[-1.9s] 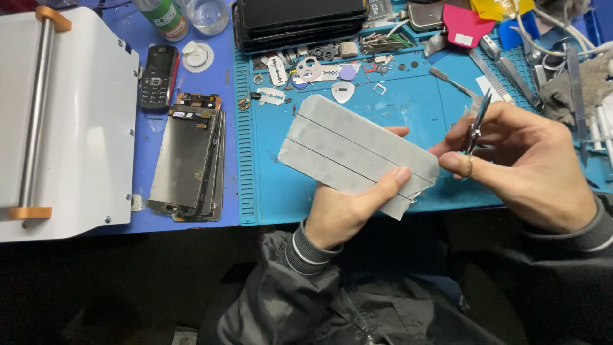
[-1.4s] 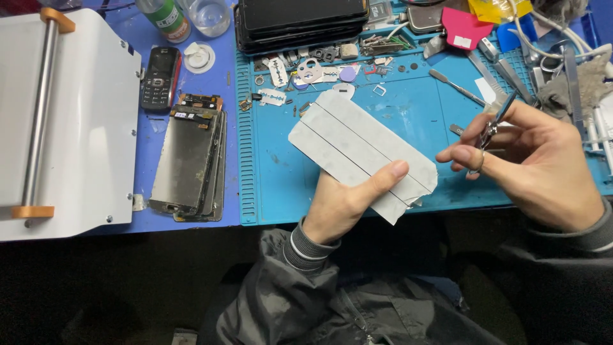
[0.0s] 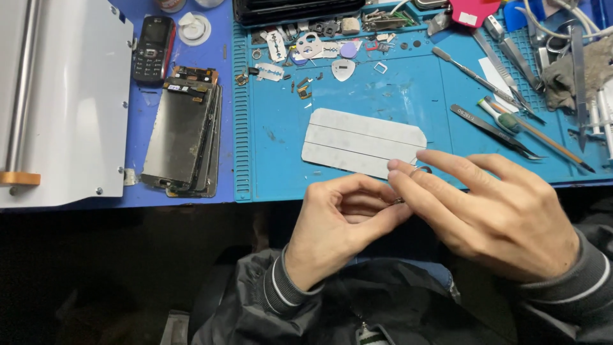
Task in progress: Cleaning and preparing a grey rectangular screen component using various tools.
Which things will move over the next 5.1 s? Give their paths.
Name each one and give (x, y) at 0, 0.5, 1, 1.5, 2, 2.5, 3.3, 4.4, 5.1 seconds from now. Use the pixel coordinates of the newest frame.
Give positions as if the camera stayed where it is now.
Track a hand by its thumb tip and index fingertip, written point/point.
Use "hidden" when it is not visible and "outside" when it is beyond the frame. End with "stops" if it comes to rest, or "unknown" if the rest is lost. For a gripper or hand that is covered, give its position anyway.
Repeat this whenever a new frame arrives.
small metal scissors: (414, 182) (465, 135) (524, 109) stops
small white tape scrap: (376, 189) (348, 156) hidden hidden hidden (403, 203) (411, 254) (433, 242) hidden
left hand: (402, 216)/(398, 206) (340, 161)/(345, 148) (358, 163)/(362, 150) (372, 240)/(350, 190) (339, 184)/(336, 172) (383, 217)/(376, 217) (413, 249)/(411, 245) (421, 247)/(435, 240) (433, 246)/(420, 255)
right hand: (422, 201)/(398, 169) (461, 149)/(479, 120) (555, 99)/(558, 89) (392, 260)/(378, 231) (386, 159)/(370, 142) (417, 211)/(413, 200) (414, 255)/(396, 234) (431, 256)/(428, 222) (464, 248)/(452, 236)

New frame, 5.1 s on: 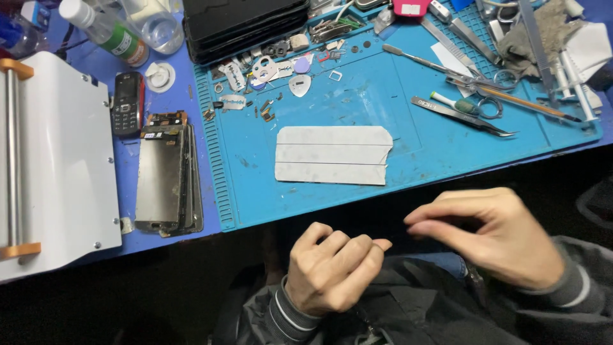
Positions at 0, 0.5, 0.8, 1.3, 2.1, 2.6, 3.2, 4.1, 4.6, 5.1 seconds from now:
grey tape-covered phone screen: (332, 154) (332, 154) (332, 154) (332, 154) (334, 163) (329, 173) (351, 148) (327, 210) (336, 155) (343, 184)
left hand: (389, 239)/(376, 250) (463, 262)/(446, 261) (460, 260)/(445, 261) (417, 237)/(422, 241) (328, 191)/(308, 117) (290, 178)/(289, 168) (272, 172)/(272, 136) (296, 215)/(285, 141) (317, 170)/(314, 141) (322, 153)/(323, 141)
right hand: (426, 235)/(413, 225) outside outside (557, 259)/(562, 260) (434, 235)/(419, 213) (356, 195)/(358, 171) (397, 172)/(401, 157) (402, 183)/(448, 163) (385, 181)/(396, 168) (386, 227)/(389, 214)

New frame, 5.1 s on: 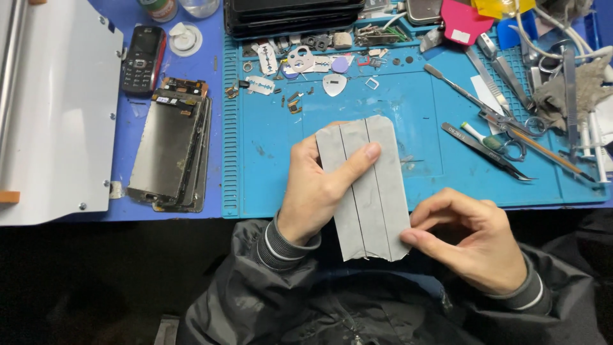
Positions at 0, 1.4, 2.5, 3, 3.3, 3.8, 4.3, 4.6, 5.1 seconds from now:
grey tape-covered phone screen: (364, 189) (363, 202) (346, 189) (346, 201) (347, 208) (345, 209) (341, 213) (334, 209) (341, 213)
metal scalpel: (489, 79) (475, 68) (439, 109) (422, 130) (418, 141) (418, 144) (417, 149) (410, 158) (421, 152)
left hand: (372, 153)/(371, 142) (370, 161)/(371, 155) (335, 143)/(344, 136) (343, 150)/(352, 139) (347, 158)/(359, 140) (343, 158)/(358, 144) (343, 153)/(348, 145) (331, 143)/(338, 141) (349, 156)/(354, 151)
right hand: (411, 240)/(417, 227) (486, 82)/(500, 74) (472, 128)/(451, 106) (423, 138)/(417, 130) (412, 139)/(408, 139) (407, 140)/(408, 140) (405, 147)/(404, 138) (408, 156)/(405, 149) (408, 142)/(412, 142)

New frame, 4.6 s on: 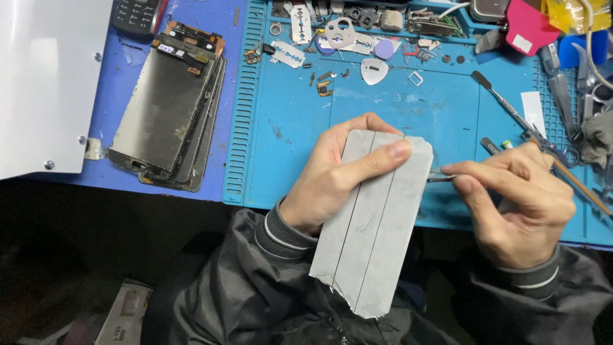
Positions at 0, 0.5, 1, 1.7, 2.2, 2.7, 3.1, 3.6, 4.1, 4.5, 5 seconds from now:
grey tape-covered phone screen: (372, 222) (376, 227) (374, 227) (376, 229) (373, 224) (377, 228) (373, 223) (378, 222) (375, 213) (381, 215) (373, 203)
metal scalpel: (451, 175) (466, 173) (463, 186) (470, 178) (507, 175) (470, 180) (506, 160) (455, 185) (478, 178) (448, 192) (502, 153)
left hand: (397, 153)/(398, 149) (415, 174)/(414, 165) (412, 174)/(415, 165) (416, 175)/(417, 165) (404, 162)/(404, 151) (416, 177)/(416, 165) (402, 157)/(406, 149) (412, 168)/(413, 157) (398, 145)/(400, 137) (410, 157)/(410, 144) (391, 135)/(393, 124)
right hand: (459, 177)/(458, 170) (466, 164)/(468, 164) (458, 183)/(469, 176) (467, 170)/(479, 164) (499, 171)/(499, 170) (460, 173)/(472, 168) (496, 153)/(498, 154) (451, 182)/(458, 174) (476, 165)/(482, 166) (444, 191)/(449, 179) (513, 141)/(507, 136)

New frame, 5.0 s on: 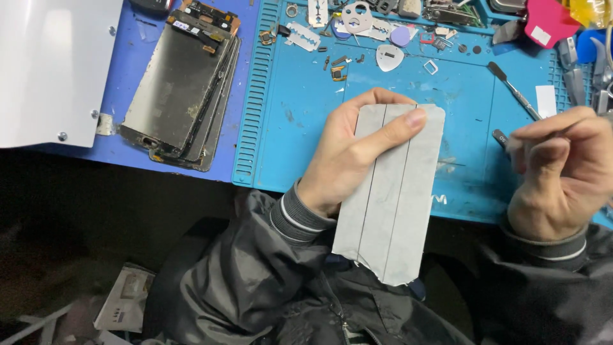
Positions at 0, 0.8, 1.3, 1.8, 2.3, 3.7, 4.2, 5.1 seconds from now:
grey tape-covered phone screen: (389, 193) (420, 148) (424, 157) (428, 159) (422, 149) (423, 149) (409, 135) (412, 137)
metal scalpel: (522, 149) (541, 142) (504, 156) (475, 176) (512, 164) (467, 185) (437, 191) (452, 184)
left hand: (412, 123)/(413, 113) (424, 138)/(431, 124) (422, 147)/(432, 135) (427, 155)/(437, 138) (420, 139)/(425, 129) (423, 140)/(429, 131) (407, 121)/(416, 115) (413, 127)/(417, 116)
right hand: (535, 137)/(528, 132) (550, 138)/(507, 129) (495, 155)/(490, 157) (477, 171)/(475, 168) (504, 159)/(495, 161) (470, 178)/(468, 173) (444, 198)/(441, 188) (448, 184)/(452, 174)

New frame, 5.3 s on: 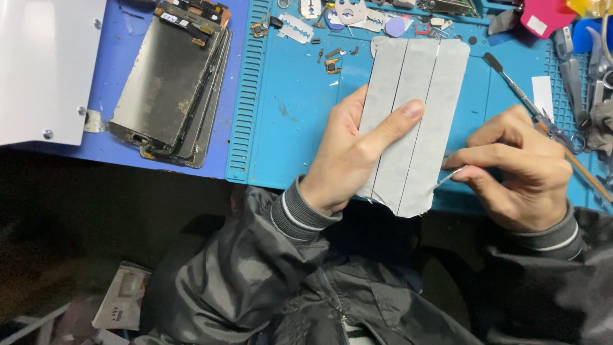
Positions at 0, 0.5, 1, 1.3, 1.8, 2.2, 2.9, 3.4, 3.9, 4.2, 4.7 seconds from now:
grey tape-covered phone screen: (411, 126) (399, 115) (400, 116) (400, 116) (405, 122) (404, 122) (395, 112) (401, 119) (404, 122) (402, 120) (412, 126)
metal scalpel: (452, 174) (482, 155) (457, 166) (449, 165) (446, 172) (444, 173) (461, 164) (447, 170) (445, 175) (478, 161) (453, 178)
left hand: (412, 114)/(416, 103) (399, 101)/(409, 91) (400, 102)/(410, 88) (401, 103)/(409, 88) (401, 106)/(410, 93) (401, 108)/(409, 96) (394, 97)/(405, 91) (398, 104)/(409, 93) (399, 107)/(409, 96) (398, 103)/(409, 94) (409, 114)/(415, 102)
right hand: (447, 174)/(451, 165) (474, 155)/(473, 151) (460, 163)/(457, 150) (453, 163)/(446, 152) (442, 176)/(435, 167) (443, 177)/(436, 168) (466, 155)/(456, 148) (456, 171)/(441, 158) (453, 176)/(438, 164) (482, 154)/(470, 144) (458, 181)/(449, 162)

